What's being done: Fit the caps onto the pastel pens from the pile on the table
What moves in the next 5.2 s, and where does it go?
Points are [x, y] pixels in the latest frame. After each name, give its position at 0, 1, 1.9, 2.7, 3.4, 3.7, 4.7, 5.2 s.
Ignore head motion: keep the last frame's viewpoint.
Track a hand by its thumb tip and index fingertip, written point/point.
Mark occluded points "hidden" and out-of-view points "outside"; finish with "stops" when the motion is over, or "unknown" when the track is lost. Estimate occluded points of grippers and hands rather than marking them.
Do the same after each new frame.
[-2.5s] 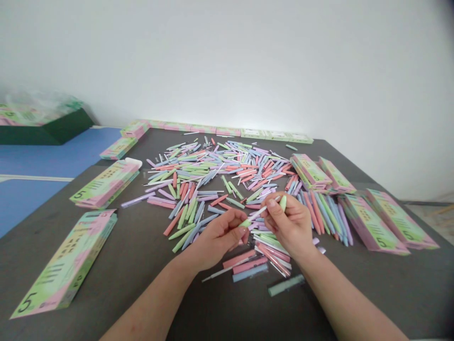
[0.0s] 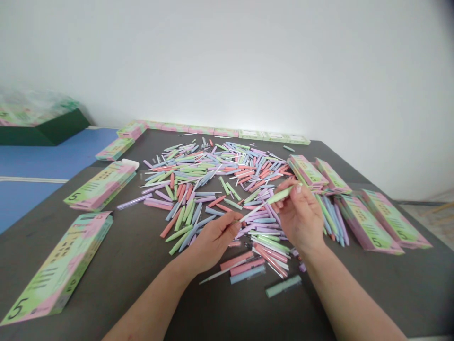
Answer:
green pen front section with nib: [238, 223] [237, 223] hidden [223, 222] [228, 216] [234, 216] [252, 204] [255, 202]
green tapered pen barrel: [279, 196] [254, 211] [268, 199] [256, 216] [252, 221] [264, 219] [290, 201] [291, 200]
white ink cartridge: [251, 213] hidden [248, 212] [252, 225] hidden hidden hidden hidden
left hand: [244, 225]/[245, 230] [239, 226]/[243, 229] [241, 225]/[245, 229] [216, 203]/[219, 201] [220, 202]/[222, 203] [226, 210]/[232, 210] [231, 217]/[237, 210] [233, 217]/[237, 208]
right hand: [294, 186]/[283, 190] [259, 204]/[250, 208] [261, 201]/[255, 203] [247, 206]/[248, 218] [237, 223]/[244, 234] [240, 219]/[240, 213] [271, 192]/[266, 193] [274, 189]/[269, 192]

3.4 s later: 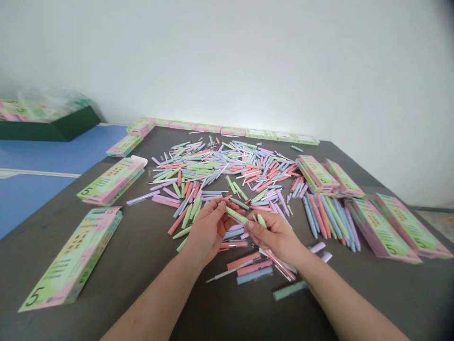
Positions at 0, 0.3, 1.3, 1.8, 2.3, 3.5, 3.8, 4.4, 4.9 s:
green pen front section with nib: [237, 216] [242, 216] [262, 204] [265, 202] [269, 199] [269, 201] [266, 203] [262, 205] [261, 205]
green tapered pen barrel: [262, 222] [275, 221] [303, 203] [303, 201] [304, 201] [303, 201] [302, 202] [298, 203] [296, 204]
left hand: [228, 201]/[231, 202] [234, 209]/[241, 210] [239, 216]/[246, 210] [242, 216]/[246, 208] [243, 215]/[245, 207] [244, 216]/[245, 208] [246, 219]/[246, 210] stops
right hand: [246, 223]/[252, 235] [249, 219]/[249, 213] [282, 193]/[277, 194] [285, 190]/[279, 193] [289, 189]/[285, 194] [289, 189]/[286, 194] [286, 191]/[283, 195] [281, 193]/[277, 195] [280, 193]/[274, 195]

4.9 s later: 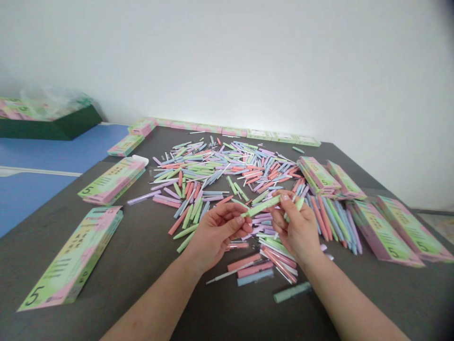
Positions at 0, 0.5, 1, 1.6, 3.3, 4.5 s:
green pen front section with nib: [262, 207] [258, 207] [254, 209] [244, 209] [259, 226] [254, 223]
green tapered pen barrel: [298, 206] [293, 207] [283, 208] [270, 215] [286, 214] [304, 200]
white ink cartridge: hidden hidden hidden [265, 228] [271, 214] [272, 214]
left hand: [248, 221]/[247, 213] [249, 220]/[246, 212] [246, 220]/[245, 211] [246, 216]/[247, 205] [260, 232]/[262, 230] [255, 228]/[257, 226]
right hand: [282, 194]/[276, 196] [278, 197]/[271, 198] [267, 200]/[263, 204] [258, 203]/[257, 217] [275, 202]/[261, 209] [316, 185]/[298, 200]

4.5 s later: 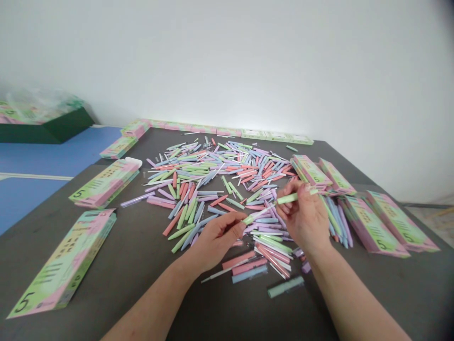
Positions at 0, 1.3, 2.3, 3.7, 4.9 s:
green pen front section with nib: [247, 221] [240, 223] [233, 224] [236, 218] [238, 218]
green tapered pen barrel: [292, 197] [262, 212] [255, 215] [255, 211] [256, 211]
left hand: [247, 226]/[250, 223] [244, 226]/[248, 220] [240, 224]/[246, 222] [239, 223]/[248, 215] [238, 222]/[247, 213]
right hand: [303, 182]/[287, 197] [258, 208]/[263, 210] [256, 212]/[260, 214] [258, 216]/[253, 210] [259, 216]/[257, 208]

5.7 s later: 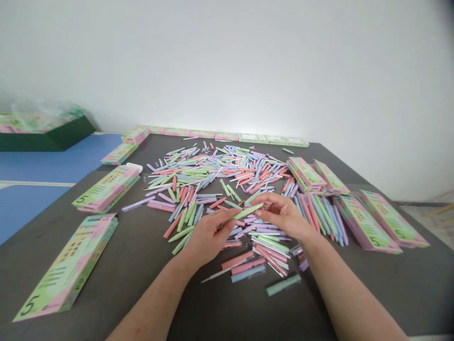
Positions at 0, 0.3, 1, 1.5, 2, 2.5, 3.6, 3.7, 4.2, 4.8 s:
green pen front section with nib: [233, 219] [233, 219] [233, 219] [233, 219] [230, 218] [233, 210] [227, 211] [228, 212] [264, 171] hidden
green tapered pen barrel: [250, 210] [248, 213] [249, 212] [247, 213] [245, 211] [256, 203] [244, 215] [245, 218] [272, 187] hidden
left hand: [234, 221]/[243, 213] [234, 223]/[242, 215] [235, 222]/[243, 217] [235, 222]/[241, 218] [234, 220]/[237, 210] [221, 206]/[222, 220] [216, 206]/[218, 202] [219, 207]/[220, 201] [225, 213]/[220, 191] [220, 217]/[223, 199]
right hand: [255, 214]/[252, 206] [253, 210]/[254, 213] [254, 213]/[250, 207] [252, 211]/[253, 214] [252, 208]/[250, 208] [260, 206]/[258, 199] [248, 218]/[246, 217] [245, 221]/[244, 221] [274, 197]/[276, 202] [310, 209]/[320, 218]

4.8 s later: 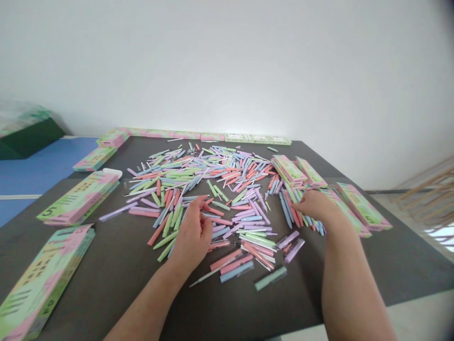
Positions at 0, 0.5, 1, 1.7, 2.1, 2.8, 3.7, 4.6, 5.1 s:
purple pen section: [262, 211] [262, 211] [262, 211] [262, 211] [231, 210] [222, 217] [220, 215] [209, 210] [190, 203]
left hand: [206, 219]/[209, 200] [205, 220]/[210, 201] [206, 221]/[211, 203] [208, 218]/[212, 204] [216, 214]/[211, 197] [210, 210]/[212, 205] [208, 207]/[209, 203] [201, 208]/[202, 199] [193, 207]/[194, 195]
right hand: [293, 204]/[303, 211] [295, 209]/[303, 217] [274, 194]/[276, 198] [258, 201]/[261, 206] [235, 222]/[238, 223] [235, 225]/[229, 222] [231, 222]/[233, 226] [236, 221]/[229, 218] [219, 198]/[212, 199]

